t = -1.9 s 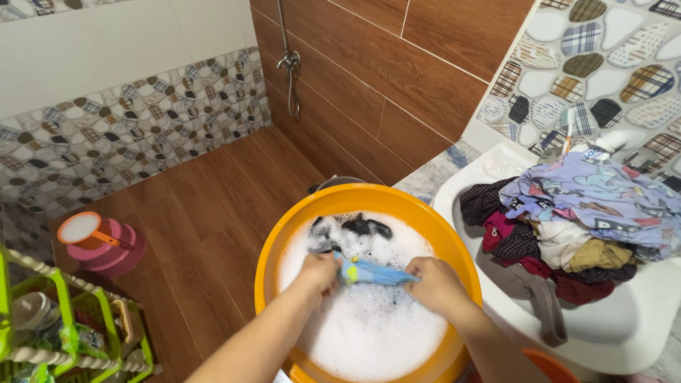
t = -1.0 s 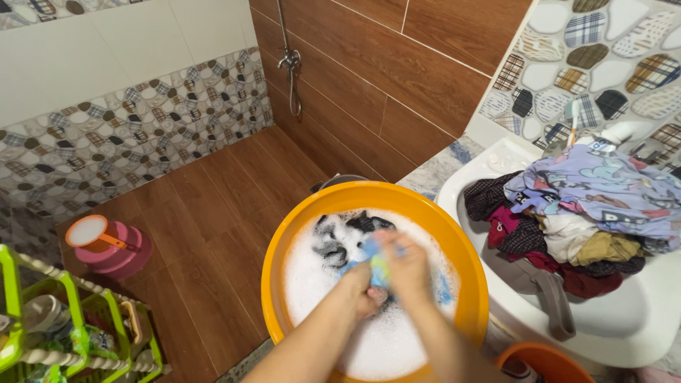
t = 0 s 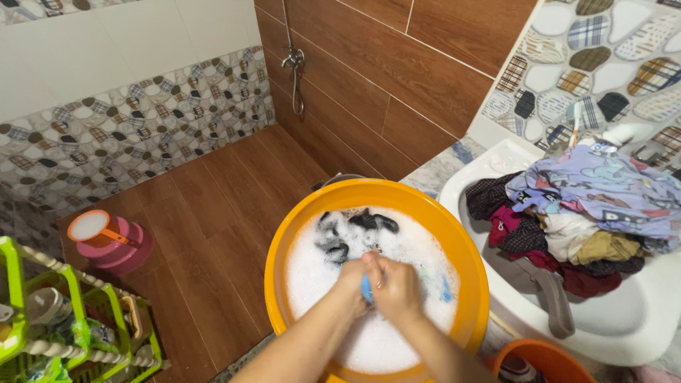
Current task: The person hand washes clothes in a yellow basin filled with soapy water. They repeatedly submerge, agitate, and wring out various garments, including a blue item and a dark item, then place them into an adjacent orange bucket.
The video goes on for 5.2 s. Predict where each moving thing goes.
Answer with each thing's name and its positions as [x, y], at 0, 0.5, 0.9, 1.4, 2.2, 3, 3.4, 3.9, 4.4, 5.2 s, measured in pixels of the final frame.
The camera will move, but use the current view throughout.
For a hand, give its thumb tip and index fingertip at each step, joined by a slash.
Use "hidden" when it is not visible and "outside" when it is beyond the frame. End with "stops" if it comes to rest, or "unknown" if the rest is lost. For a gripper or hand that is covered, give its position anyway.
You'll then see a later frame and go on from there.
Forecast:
blue sock with yellow-green patch: [366, 287] [380, 286] [404, 267] [437, 263] outside outside stops
blue sock with yellow-green patch: [445, 289] [445, 289] [445, 289] [445, 289] [393, 297] [441, 275] [398, 274] [405, 267] [419, 248] [406, 267]
left hand: [374, 254]/[381, 252] [361, 304]/[349, 294] [396, 240]/[404, 248] [413, 239]/[428, 259] [389, 306]/[396, 274] [401, 253]/[414, 264] [388, 240]/[400, 251] [373, 289]/[370, 262] [386, 242]/[396, 255] [387, 248]/[399, 258]
right hand: [368, 259]/[374, 274] [409, 295]/[388, 277] [392, 293]/[391, 268] [454, 239]/[438, 259] [572, 334]/[560, 355] [415, 256]/[415, 250] [384, 242]/[392, 254] [408, 274]/[412, 255] [430, 229]/[425, 220] [396, 234]/[394, 248]

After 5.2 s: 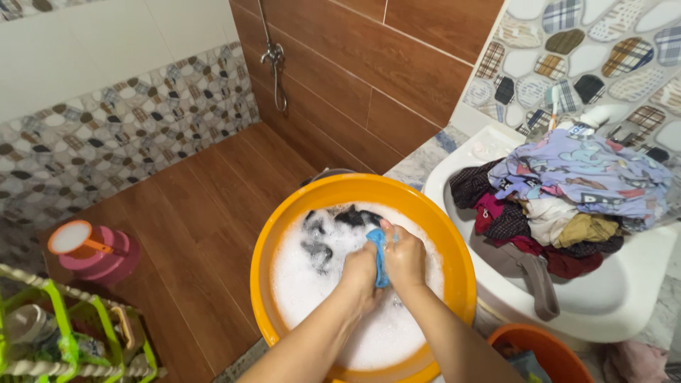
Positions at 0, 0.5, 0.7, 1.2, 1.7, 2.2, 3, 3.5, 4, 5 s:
blue sock with yellow-green patch: [379, 259] [386, 251] [371, 250] [378, 262] [378, 255] [362, 261] [364, 274] [377, 268] [371, 259] [379, 254]
left hand: [371, 240]/[384, 250] [381, 253]/[376, 257] [375, 254]/[373, 265] [380, 267]/[374, 264] [364, 251]/[368, 243] [353, 247]/[358, 244] [383, 258]/[396, 265] [377, 250]/[391, 261] [350, 267]/[345, 255] [370, 240]/[381, 247]
right hand: [378, 227]/[377, 240] [403, 247]/[386, 253] [385, 261]/[377, 259] [397, 248]/[392, 255] [380, 263]/[379, 259] [375, 273]/[375, 258] [355, 244]/[365, 258] [374, 235]/[382, 248] [390, 236]/[412, 236] [389, 226]/[394, 229]

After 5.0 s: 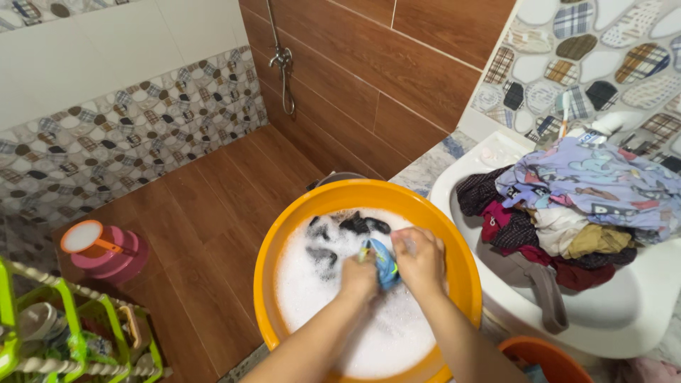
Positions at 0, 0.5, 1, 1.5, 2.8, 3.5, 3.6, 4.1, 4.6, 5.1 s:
blue sock with yellow-green patch: [382, 263] [380, 259] [373, 268] [387, 273] [385, 284] [388, 260] [392, 267] [372, 287] [368, 278] [361, 286]
left hand: [374, 248]/[384, 255] [380, 252]/[384, 257] [358, 258]/[361, 248] [372, 270]/[371, 260] [374, 268]/[384, 275] [337, 238]/[350, 260] [341, 243]/[367, 269] [379, 256]/[394, 265] [361, 282]/[354, 284] [371, 246]/[389, 257]
right hand: [393, 235]/[398, 238] [396, 263]/[403, 255] [372, 271]/[367, 272] [393, 274]/[382, 266] [403, 260]/[381, 265] [456, 235]/[444, 233] [434, 240]/[426, 235] [370, 241]/[374, 262] [400, 280]/[400, 253] [365, 252]/[364, 260]

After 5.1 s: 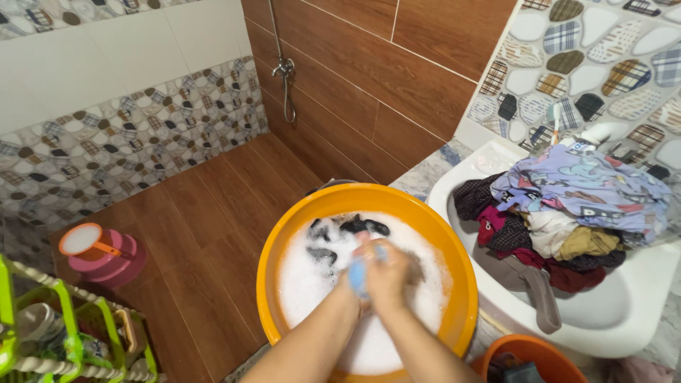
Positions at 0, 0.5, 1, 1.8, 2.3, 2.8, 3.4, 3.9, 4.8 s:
blue sock with yellow-green patch: [360, 273] [372, 261] [368, 271] [382, 275] [395, 271] [530, 369] [540, 355] stops
dark gray and black sock: hidden hidden hidden hidden hidden hidden hidden [371, 254] [369, 281]
left hand: [368, 241]/[385, 250] [363, 236]/[376, 257] [359, 276]/[349, 274] [382, 257]/[393, 256] [395, 249]/[411, 261] [515, 338]/[513, 344] [360, 284]/[362, 265] [349, 247]/[367, 266] [357, 296]/[360, 281]
right hand: [363, 245]/[362, 253] [353, 247]/[361, 260] [380, 280]/[382, 259] [377, 228]/[388, 251] [392, 250]/[392, 259] [531, 285]/[516, 302] [400, 288]/[404, 252] [388, 238]/[382, 231] [388, 288]/[392, 274]

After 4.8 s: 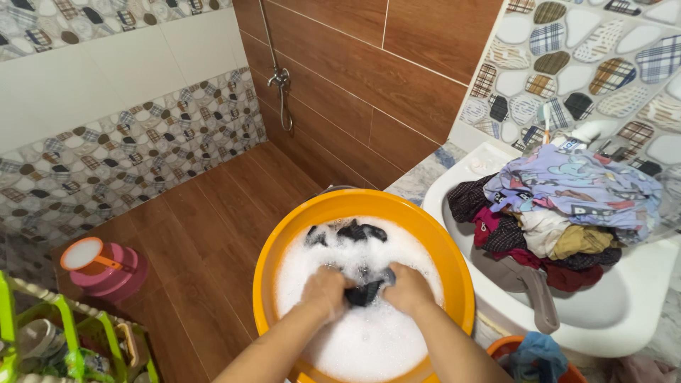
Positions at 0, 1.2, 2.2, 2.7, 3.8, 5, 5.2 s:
dark gray and black sock: [366, 287] [348, 270] [370, 283] [342, 280] [369, 262] [364, 287] [343, 275]
left hand: [355, 302]/[357, 287] [358, 254]/[369, 263] [361, 282]/[359, 284] [355, 254]/[370, 262] [355, 265]/[354, 260] [359, 261]/[373, 263] [358, 247]/[367, 254]
right hand: [385, 293]/[389, 279] [345, 252]/[353, 261] [396, 283]/[403, 274] [349, 247]/[342, 261] [402, 260]/[409, 244] [351, 242]/[359, 251] [341, 260]/[345, 269]

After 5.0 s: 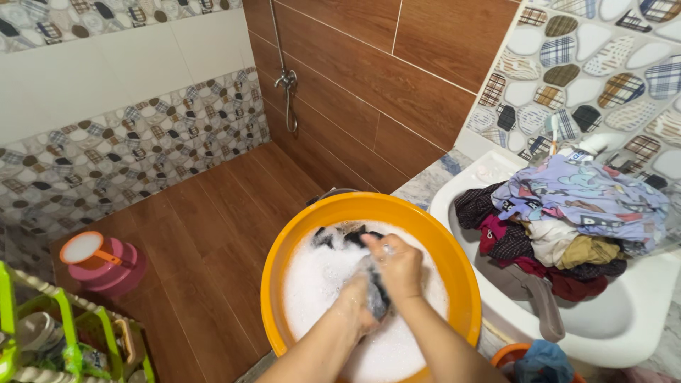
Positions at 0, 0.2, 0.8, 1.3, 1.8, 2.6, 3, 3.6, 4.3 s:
dark gray and black sock: [375, 289] [354, 277] [364, 294] [374, 285] [351, 278] [369, 298] [376, 284] [364, 312] [364, 308]
left hand: [369, 263]/[384, 265] [369, 248]/[379, 256] [371, 257]/[379, 284] [367, 288]/[353, 279] [374, 247]/[385, 254] [368, 241]/[379, 267] [368, 284]/[367, 273] [371, 258]/[380, 265] [366, 249]/[384, 267]
right hand: [364, 243]/[372, 252] [354, 261]/[357, 270] [385, 254]/[382, 253] [397, 280]/[402, 275] [350, 255]/[357, 263] [370, 262]/[368, 272] [380, 289]/[385, 271] [360, 265]/[364, 268] [365, 261]/[363, 267]

